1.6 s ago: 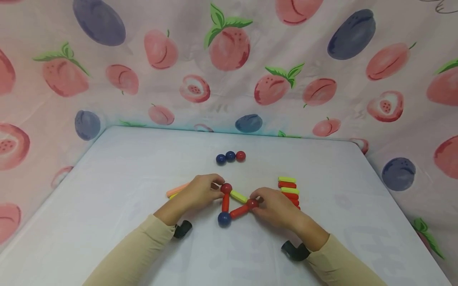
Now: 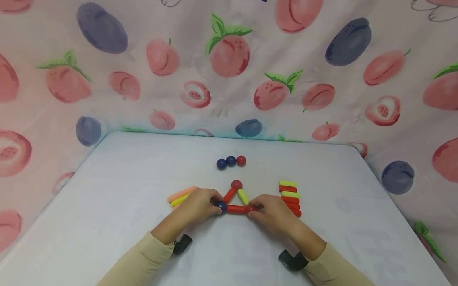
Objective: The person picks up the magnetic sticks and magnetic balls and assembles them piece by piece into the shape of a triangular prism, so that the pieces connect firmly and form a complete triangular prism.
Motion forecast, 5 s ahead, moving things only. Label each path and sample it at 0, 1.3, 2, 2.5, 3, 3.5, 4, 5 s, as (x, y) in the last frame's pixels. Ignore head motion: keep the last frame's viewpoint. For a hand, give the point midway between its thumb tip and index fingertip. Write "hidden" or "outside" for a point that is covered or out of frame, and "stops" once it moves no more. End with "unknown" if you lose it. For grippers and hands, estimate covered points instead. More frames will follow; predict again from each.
red magnetic stick: (296, 213) (291, 212) (292, 216) (288, 218) (268, 193) (246, 179) (238, 176) (237, 176)
right hand: (249, 210) (284, 212) (288, 218) (284, 218) (268, 193) (246, 178) (240, 174) (244, 173)

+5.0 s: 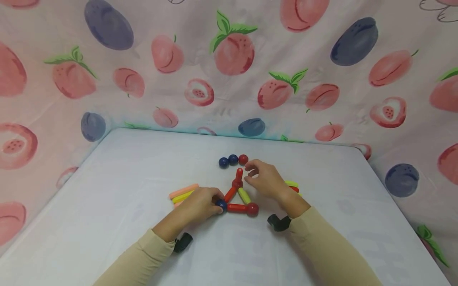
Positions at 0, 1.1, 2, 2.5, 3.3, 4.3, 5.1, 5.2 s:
red magnetic ball: (243, 160) (251, 169) (242, 164) (242, 165) (241, 166) (224, 163) stops
left hand: (225, 206) (225, 206) (225, 207) (225, 206) (225, 206) (222, 189) (227, 163) (227, 164)
right hand: (246, 172) (250, 168) (241, 162) (240, 164) (244, 165) (274, 183) (279, 191) (279, 191)

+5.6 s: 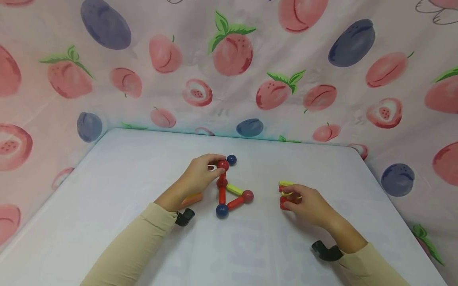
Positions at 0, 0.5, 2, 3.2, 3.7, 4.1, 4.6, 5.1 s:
red magnetic stick: (223, 176) (223, 176) (223, 176) (219, 180) (215, 189) stops
red magnetic ball: (223, 165) (223, 166) (224, 166) (221, 170) (216, 180) stops
red magnetic stick: (285, 206) (287, 207) (256, 188) (249, 183) (244, 180) stops
left hand: (226, 165) (227, 164) (227, 165) (225, 169) (221, 179) stops
right hand: (283, 198) (285, 206) (257, 189) (249, 181) (245, 176) (245, 176) (244, 177) (249, 177)

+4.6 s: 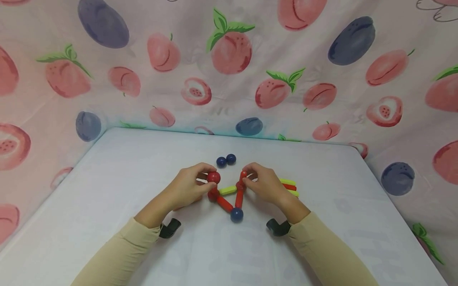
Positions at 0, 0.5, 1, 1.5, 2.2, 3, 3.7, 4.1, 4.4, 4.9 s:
blue magnetic ball: (231, 159) (231, 159) (231, 159) (231, 159) (238, 167) (245, 162) (245, 168) stops
right hand: (244, 176) (248, 176) (240, 159) (236, 159) (237, 163) (245, 162) (246, 167) stops

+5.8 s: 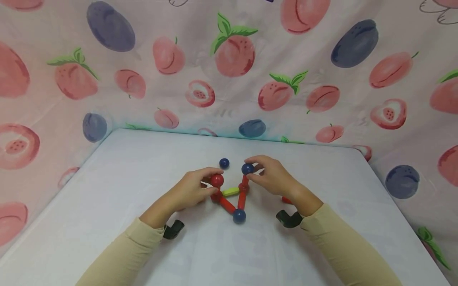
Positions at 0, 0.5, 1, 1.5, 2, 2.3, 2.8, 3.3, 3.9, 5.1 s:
red magnetic stick: (216, 191) (221, 199) (226, 206) (227, 205) (227, 205) (227, 205) (226, 209) stops
red magnetic ball: (217, 180) (222, 189) (230, 196) (230, 197) (230, 197) (230, 197) (230, 201) stops
red magnetic stick: (245, 180) (241, 176) (237, 176) (237, 177) (237, 177) (237, 177) (229, 179) (225, 182) stops
blue magnetic ball: (248, 169) (243, 165) (238, 165) (238, 166) (238, 166) (238, 165) (229, 169) (224, 171) stops
red magnetic stick: (286, 200) (286, 200) (286, 200) (286, 200) (286, 200) (286, 200) (286, 200) (286, 200) (291, 200) (256, 193)
left hand: (222, 181) (227, 190) (234, 196) (233, 169) (242, 163) (242, 167) (233, 170) (228, 172) stops
right hand: (246, 169) (244, 165) (242, 165) (253, 173) (271, 182) (278, 187) (283, 191) (288, 201) (289, 202) (256, 193)

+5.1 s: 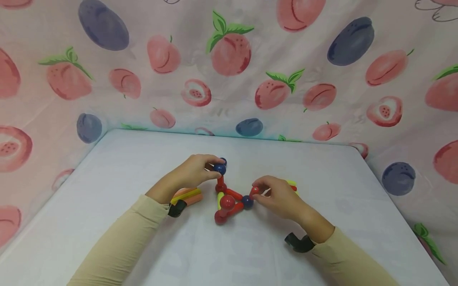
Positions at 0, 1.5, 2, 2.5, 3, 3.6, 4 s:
blue magnetic ball: (223, 161) (223, 161) (223, 161) (223, 161) (222, 162) (226, 171) (234, 171)
right hand: (254, 192) (247, 188) (251, 165) (232, 163) (225, 163) (227, 167) (232, 174)

